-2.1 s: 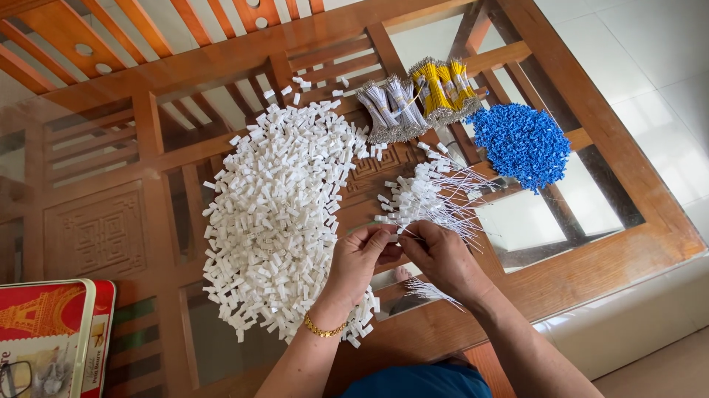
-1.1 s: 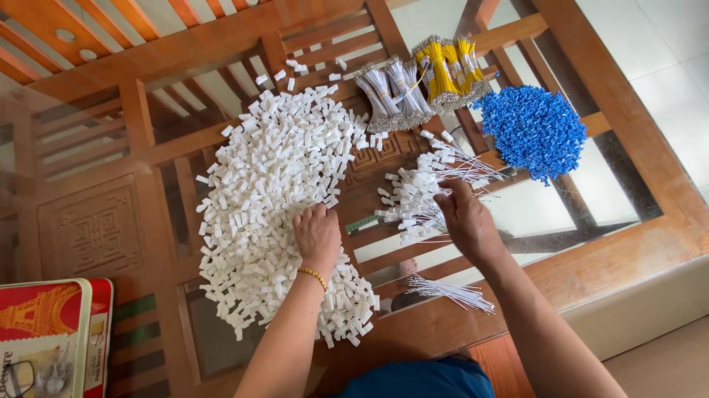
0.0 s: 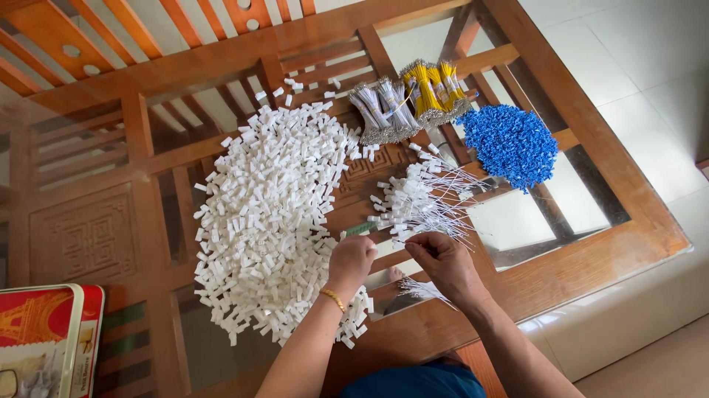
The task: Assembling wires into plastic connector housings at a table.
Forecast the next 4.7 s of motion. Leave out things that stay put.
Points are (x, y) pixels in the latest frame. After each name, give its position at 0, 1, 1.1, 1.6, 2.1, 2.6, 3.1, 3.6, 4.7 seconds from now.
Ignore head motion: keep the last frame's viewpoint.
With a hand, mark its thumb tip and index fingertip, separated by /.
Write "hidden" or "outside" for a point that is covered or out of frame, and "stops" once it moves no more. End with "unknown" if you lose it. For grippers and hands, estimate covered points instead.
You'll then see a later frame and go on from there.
bunch of white wires: (423, 291) (423, 291) (423, 291) (423, 291) (423, 291) (423, 291) (423, 291) (408, 276) (436, 230)
white plastic connector housing: (373, 245) (388, 232) (389, 233) (383, 230) (391, 235) (392, 234) (413, 195) hidden hidden
single white wire: (403, 242) (401, 239) (399, 239) (394, 241) (398, 241) (400, 240) (432, 192) hidden hidden
left hand: (376, 250)/(370, 249) (379, 232)/(378, 224) (382, 235)/(380, 226) (373, 231)/(373, 222) (383, 235)/(382, 226) (386, 234)/(382, 226) (354, 235)/(349, 226) (366, 255)/(363, 242) (415, 285)/(410, 287)
right hand: (410, 250)/(409, 244) (402, 244)/(409, 240) (401, 246)/(410, 244) (399, 250)/(405, 244) (400, 247)/(404, 243) (401, 249)/(404, 244) (417, 201)/(419, 195) (419, 293)/(425, 282) (436, 240)/(429, 243)

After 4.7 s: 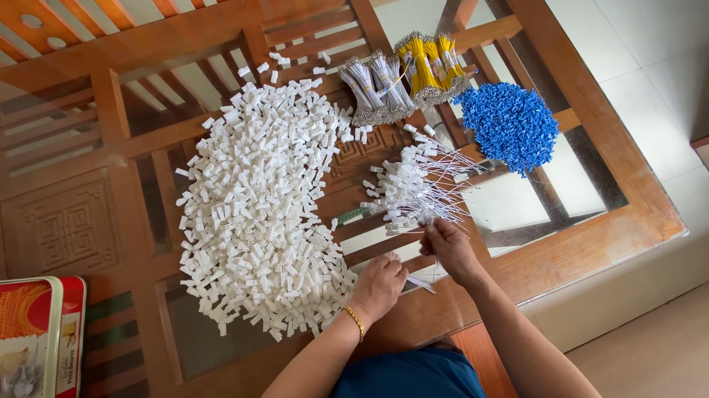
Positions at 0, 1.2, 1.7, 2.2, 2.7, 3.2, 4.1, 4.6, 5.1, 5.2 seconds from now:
bunch of white wires: (430, 224) (414, 223) (417, 231) (422, 240) (448, 236) (429, 232) (434, 228) (430, 227) (423, 223) (422, 218)
white plastic connector housing: hidden hidden (369, 217) (381, 211) (374, 203) (379, 205) (383, 205) (386, 208) (386, 206) (388, 202)
left hand: (407, 272)/(401, 274) (342, 229)/(336, 217) (373, 224)/(364, 222) (385, 216)/(388, 212) (368, 204)/(370, 196) (371, 201)/(371, 201) (375, 204)/(374, 203) (380, 207)/(379, 207) (381, 204)/(378, 206) (383, 201)/(380, 204)
right hand: (427, 226)/(421, 228) (412, 213)/(412, 214) (402, 211)/(407, 233) (402, 211)/(402, 230) (402, 217)/(408, 228) (396, 222)/(416, 228) (398, 217)/(413, 227) (399, 223)/(409, 230) (399, 216)/(405, 224) (399, 212)/(404, 221)

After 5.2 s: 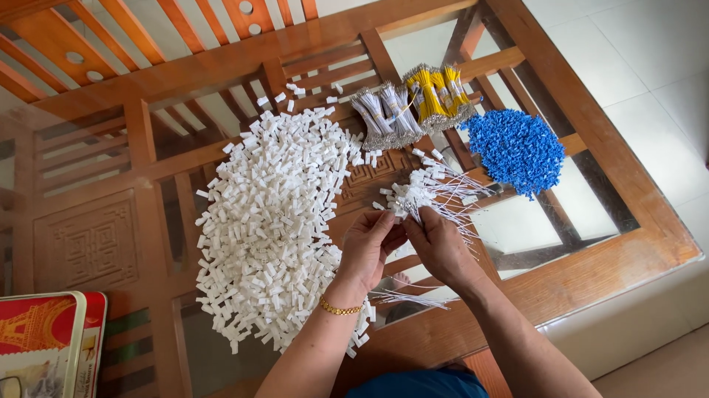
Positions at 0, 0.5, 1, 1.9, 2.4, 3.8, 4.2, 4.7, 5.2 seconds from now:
bunch of white wires: (417, 216) (508, 196) (441, 225) (429, 215) (432, 215) (416, 214) (452, 199) (431, 225) (438, 225)
white plastic connector housing: (395, 216) (418, 221) hidden hidden hidden hidden hidden hidden hidden
left hand: (391, 215)/(388, 218) (424, 226)/(416, 222) (339, 222)/(337, 220) (385, 210)/(383, 202) (393, 212)/(390, 205) (406, 216)/(398, 212) (396, 222)/(386, 212) (329, 222)/(329, 228) (323, 220)/(322, 223)
right hand: (406, 225)/(411, 234) (494, 203)/(483, 202) (426, 225)/(429, 239) (409, 223)/(412, 230) (419, 221)/(424, 241) (409, 227)/(413, 235) (443, 203)/(442, 210) (410, 229)/(415, 231) (413, 230)/(418, 234)

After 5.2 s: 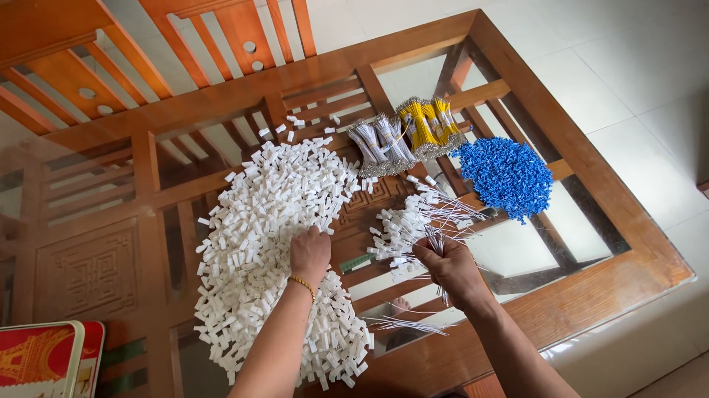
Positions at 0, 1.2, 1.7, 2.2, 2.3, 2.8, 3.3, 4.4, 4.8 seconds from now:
bunch of white wires: (436, 244) (422, 244) (419, 243) (418, 238) (418, 239) (483, 216) (423, 256) (429, 247) (425, 249)
left hand: (322, 239)/(321, 242) (379, 229)/(382, 227) (385, 234)/(386, 231) (393, 233)/(391, 233) (395, 233)/(393, 233) (394, 247)/(380, 230) (332, 239)/(326, 242) (399, 245)/(402, 243) (398, 244)/(400, 245)
right hand: (411, 250)/(417, 254) (403, 257)/(411, 246) (402, 258)/(408, 248) (413, 248)/(415, 247) (414, 250)/(415, 247) (472, 220)/(462, 217) (404, 259)/(407, 262) (404, 252)/(408, 254) (400, 257)/(409, 264)

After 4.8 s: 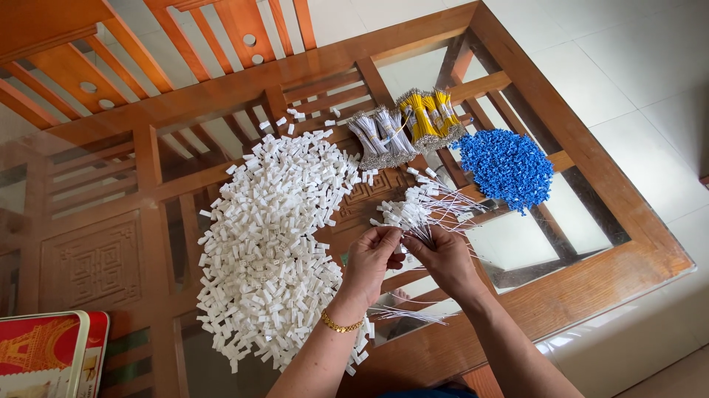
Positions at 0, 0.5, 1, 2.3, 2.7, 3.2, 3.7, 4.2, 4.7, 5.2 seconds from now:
bunch of white wires: (424, 235) (426, 238) (416, 237) (448, 201) (422, 219) (416, 227) (421, 229) (417, 227) (415, 228) (425, 213)
white plastic connector housing: hidden hidden hidden hidden (392, 215) (390, 225) (386, 225) (391, 226) (398, 228) hidden
left hand: (398, 231)/(400, 233) (384, 226)/(383, 218) (391, 228)/(387, 224) (328, 226)/(328, 230) (389, 222)/(390, 212) (390, 227)/(393, 227) (376, 223)/(376, 217) (384, 227)/(382, 223) (394, 226)/(388, 222) (319, 245)/(322, 251)
right hand: (400, 243)/(409, 250) (406, 245)/(413, 257) (406, 244)/(410, 246) (439, 209)/(434, 214) (414, 223)/(415, 239) (401, 234)/(405, 243) (408, 240)/(409, 243) (405, 235)/(408, 245) (404, 236)/(411, 244) (421, 221)/(423, 228)

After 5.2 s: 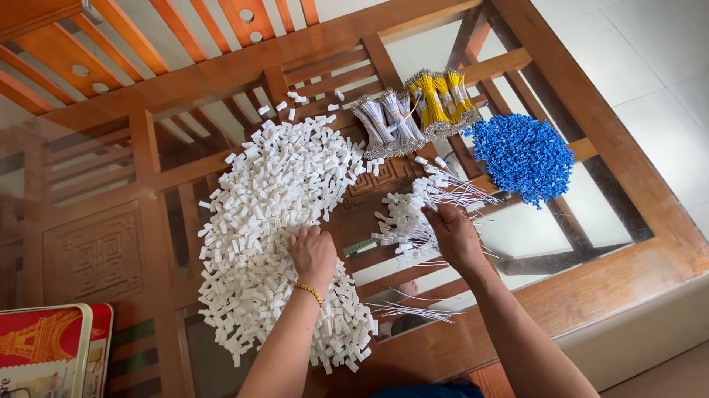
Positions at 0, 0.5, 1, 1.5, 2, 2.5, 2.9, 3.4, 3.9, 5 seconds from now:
bunch of white wires: (432, 207) (427, 219) (420, 225) (424, 225) (421, 223) (419, 220) (476, 206) (447, 211) (426, 222) (415, 232)
left hand: (324, 238)/(327, 243) (350, 233)/(352, 230) (390, 232)/(393, 230) (382, 224)/(384, 219) (389, 227)/(391, 223) (400, 223)/(400, 221) (396, 235)/(395, 230) (347, 258)/(341, 255) (338, 256)/(339, 256) (390, 236)/(393, 231)
right hand: (428, 214)/(430, 222) (418, 223)/(419, 231) (402, 231)/(405, 238) (413, 237)/(412, 238) (405, 235)/(410, 243) (410, 230)/(408, 236) (466, 216)/(455, 213) (444, 216)/(440, 215) (418, 227)/(418, 235) (404, 239)/(403, 244)

